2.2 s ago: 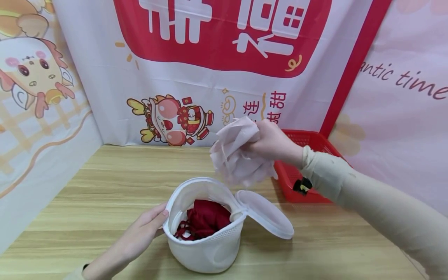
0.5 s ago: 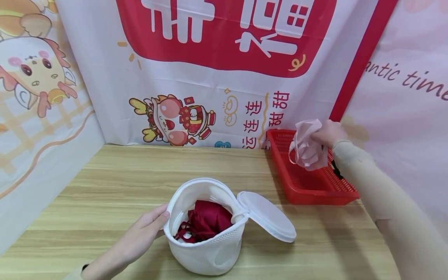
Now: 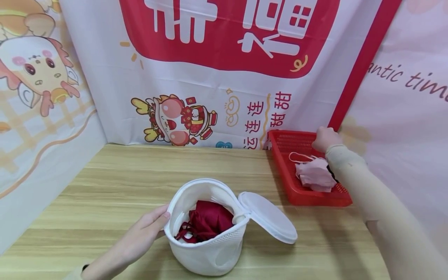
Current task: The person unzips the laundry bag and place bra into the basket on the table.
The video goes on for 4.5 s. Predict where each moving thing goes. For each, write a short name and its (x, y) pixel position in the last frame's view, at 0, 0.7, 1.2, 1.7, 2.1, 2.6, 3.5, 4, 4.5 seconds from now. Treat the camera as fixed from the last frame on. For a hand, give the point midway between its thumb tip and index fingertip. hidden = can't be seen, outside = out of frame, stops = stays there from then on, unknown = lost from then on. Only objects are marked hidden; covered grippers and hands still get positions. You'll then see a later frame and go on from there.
dark red bra: (209, 219) (209, 219) (209, 219) (209, 219) (209, 219) (209, 219) (197, 226) stops
right hand: (311, 143) (287, 145) (261, 146) (234, 150) (215, 165) (198, 197) (193, 223) (201, 228) (205, 223)

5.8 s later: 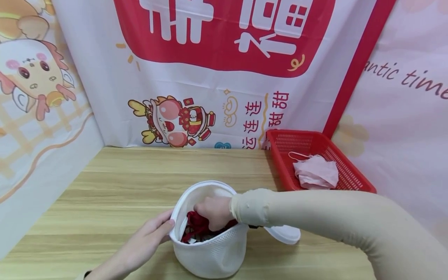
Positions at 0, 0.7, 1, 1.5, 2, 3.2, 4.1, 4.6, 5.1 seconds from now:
dark red bra: (202, 223) (206, 219) (210, 213) (213, 205) (215, 196) (232, 154) (270, 132) (288, 131) (305, 139)
right hand: (204, 222) (206, 216) (207, 211) (207, 204) (208, 196) (223, 152) (263, 129) (282, 127) (301, 135)

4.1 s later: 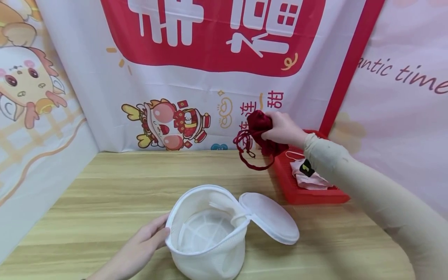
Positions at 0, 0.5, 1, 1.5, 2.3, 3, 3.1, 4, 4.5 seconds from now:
dark red bra: (263, 133) (282, 131) (300, 138) (300, 144) (296, 157) (295, 164) stops
left hand: (171, 218) (171, 218) (170, 219) (171, 218) (173, 218) (171, 219) (171, 219) (167, 213) (157, 200)
right hand: (257, 130) (276, 127) (296, 134) (300, 140) (297, 151) (295, 162) (294, 164) (286, 149) (284, 146)

